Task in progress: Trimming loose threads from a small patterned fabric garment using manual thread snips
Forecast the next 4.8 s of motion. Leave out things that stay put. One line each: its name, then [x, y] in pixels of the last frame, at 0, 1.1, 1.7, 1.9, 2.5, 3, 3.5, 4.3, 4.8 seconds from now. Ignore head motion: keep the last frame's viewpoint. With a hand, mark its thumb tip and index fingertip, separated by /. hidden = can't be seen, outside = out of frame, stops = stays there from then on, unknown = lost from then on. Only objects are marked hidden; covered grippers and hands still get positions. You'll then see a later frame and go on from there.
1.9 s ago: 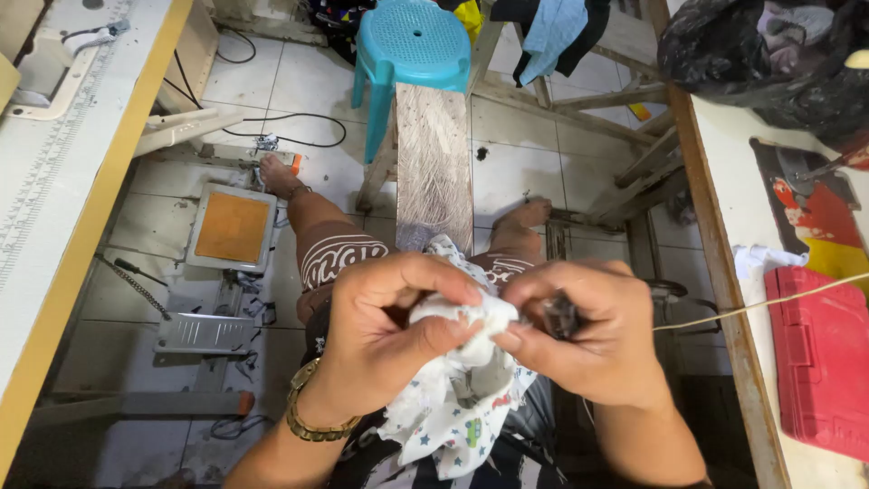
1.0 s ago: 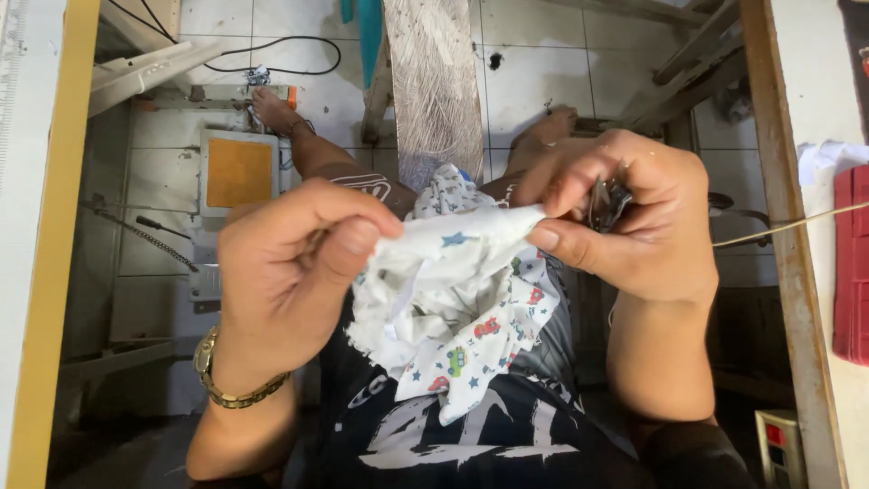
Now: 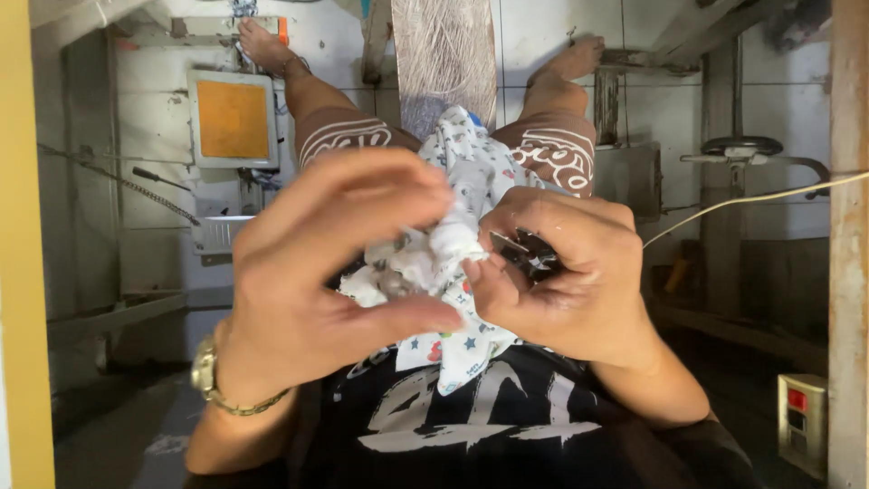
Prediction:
white patterned fabric garment: [455, 251] [475, 234] [486, 244] [501, 237] [493, 218] [490, 210] stops
black metal thread snips: [532, 254] [551, 244] [594, 253] [562, 354] [538, 301] [547, 311] [552, 319] [550, 318] [565, 311]
left hand: [465, 328]/[440, 196] [477, 238]/[487, 235] [496, 240]/[496, 244] [493, 233]/[497, 233] [499, 243]/[500, 248] [519, 266]/[521, 266] [518, 283]/[513, 286] [515, 284]/[523, 278] [504, 278]/[507, 282]
right hand: [472, 252]/[488, 247] [491, 245]/[530, 268] [673, 233]/[540, 246] [600, 368]/[502, 377] [558, 276]/[511, 319] [554, 296]/[515, 305] [568, 312]/[517, 335] [557, 299]/[533, 334] [586, 308]/[531, 334]

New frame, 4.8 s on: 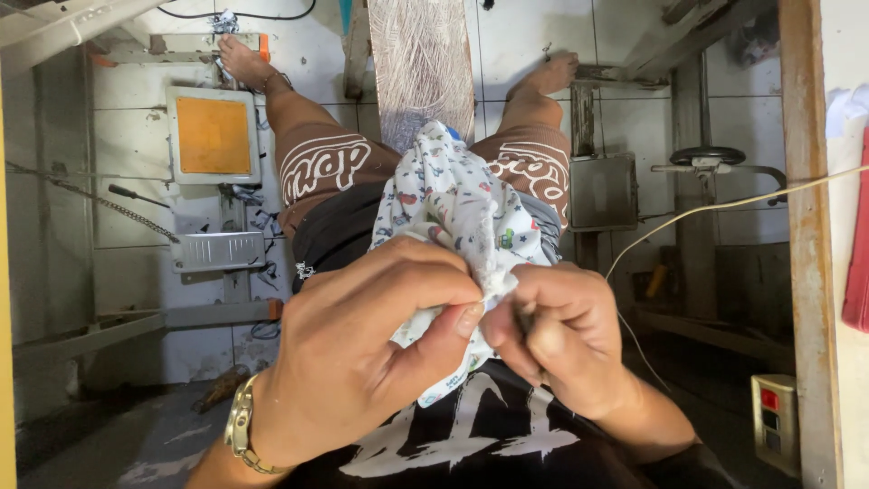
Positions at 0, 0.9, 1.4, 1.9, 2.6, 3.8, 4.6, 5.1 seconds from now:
white patterned fabric garment: [456, 231] [468, 232] [466, 238] [454, 236] [450, 235] [436, 259] [436, 257] [448, 250]
black metal thread snips: [527, 326] [529, 340] [584, 312] [541, 295] [502, 281] [572, 282] [553, 298] [510, 355]
left hand: [465, 297]/[469, 300] [484, 305]/[487, 303] [458, 296]/[459, 295] [467, 288]/[474, 270] [448, 244]/[450, 247] [446, 306]/[434, 262] [437, 306]/[445, 287] [424, 288]/[416, 263]
right hand: [541, 324]/[498, 348] [534, 315]/[512, 353] [573, 362]/[520, 290] [492, 293]/[491, 298] [456, 268]/[471, 282] [477, 286]/[506, 259] [461, 322]/[478, 284] [486, 385]/[453, 337]

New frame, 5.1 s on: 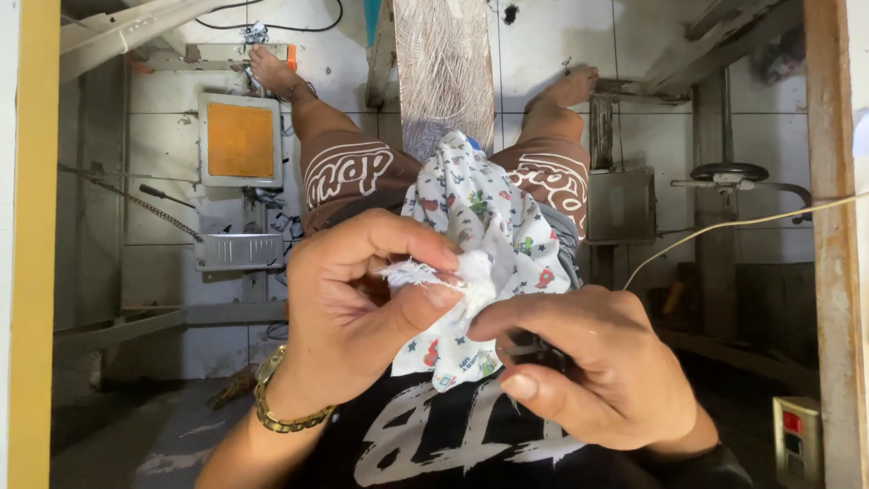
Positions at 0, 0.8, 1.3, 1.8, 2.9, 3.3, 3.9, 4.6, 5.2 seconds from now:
black metal thread snips: [532, 353] [524, 319] [600, 332] [596, 375] [591, 347] [525, 344] [544, 335] [568, 370] [776, 193]
left hand: [452, 286]/[445, 262] [476, 301]/[467, 280] [485, 319]/[497, 291] [489, 360]/[450, 337] [471, 317]/[467, 274] [481, 339]/[451, 337] [479, 334]/[477, 312] [463, 327]/[468, 328] [446, 294]/[447, 301]
right hand: [510, 379]/[477, 335] [500, 344]/[499, 323] [515, 331]/[521, 314] [516, 355]/[529, 335] [563, 375]/[548, 327] [511, 362]/[498, 377] [529, 327]/[512, 377] [504, 349]/[499, 338] [705, 178]/[702, 179]

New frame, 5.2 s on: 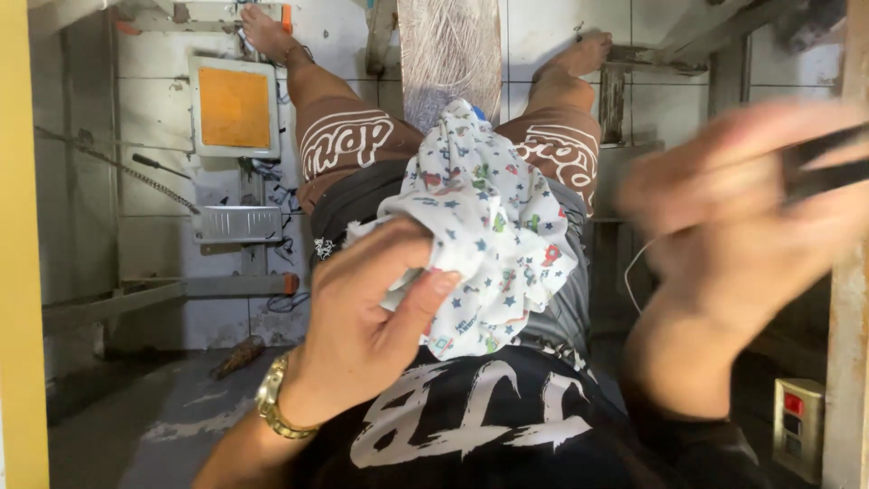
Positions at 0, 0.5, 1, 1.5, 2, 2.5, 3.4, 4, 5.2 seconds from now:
white patterned fabric garment: [478, 231] [475, 227] [473, 221] [468, 224] [477, 219] [481, 217] [480, 217] [481, 218] [496, 224]
black metal thread snips: [819, 166] [565, 283] [519, 285] [544, 279] [501, 314] [513, 304] [536, 310] [525, 302] [541, 283]
left hand: [449, 272]/[450, 280] [442, 289]/[419, 267] [450, 290]/[430, 258] [442, 285]/[430, 264] [451, 289]/[416, 286] [454, 295]/[437, 272] [449, 288]/[442, 233] [467, 293]/[456, 259] [482, 283]/[473, 228]
right hand: [738, 148]/[734, 149] [565, 322]/[498, 259] [482, 300]/[496, 263] [495, 300]/[521, 265] [497, 332]/[480, 331] [506, 322]/[500, 338] [572, 314]/[479, 314] [500, 312]/[503, 328] [537, 294]/[538, 315]

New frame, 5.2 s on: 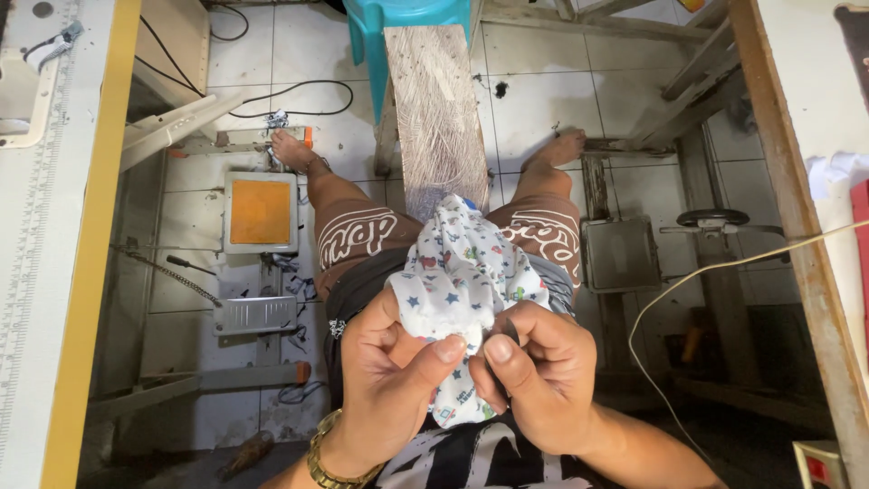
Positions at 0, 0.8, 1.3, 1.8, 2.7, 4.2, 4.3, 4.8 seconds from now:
white patterned fabric garment: [464, 292] [464, 296] [453, 318] [446, 313] [454, 308] [455, 290] stops
black metal thread snips: [502, 336] [540, 351] [517, 299] [508, 317] [544, 281] [499, 335] stops
left hand: [456, 338]/[449, 296] [459, 332]/[439, 332] [451, 278]/[436, 276] [436, 273]/[421, 266] [439, 289]/[421, 287] [463, 322]/[426, 301] stops
right hand: [497, 342]/[505, 363] [474, 335]/[480, 313] [483, 303]/[486, 310] [496, 337]/[489, 307] [536, 294]/[539, 286] [488, 347]/[489, 362] stops

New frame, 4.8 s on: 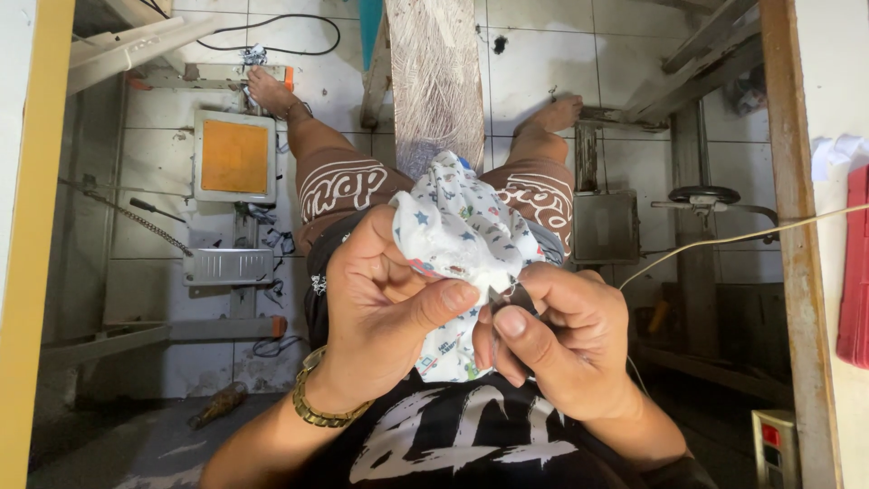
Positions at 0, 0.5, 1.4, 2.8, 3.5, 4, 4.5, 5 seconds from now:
black metal thread snips: [512, 303] [516, 298] [522, 307] [543, 341] [538, 326] [532, 320] [553, 274] [547, 276]
left hand: [467, 292]/[426, 266] [476, 296]/[438, 270] [460, 294]/[430, 255] [497, 325]/[477, 290] [483, 316]/[475, 271] [477, 316]/[480, 273] [465, 297]/[457, 281] [468, 299]/[457, 237]
right hand: [504, 314]/[495, 329] [506, 308]/[511, 302] [506, 324]/[491, 319] [549, 351]/[525, 372] [516, 334]/[510, 329] [515, 326]/[544, 344] [488, 288]/[501, 240] [490, 283]/[508, 281]

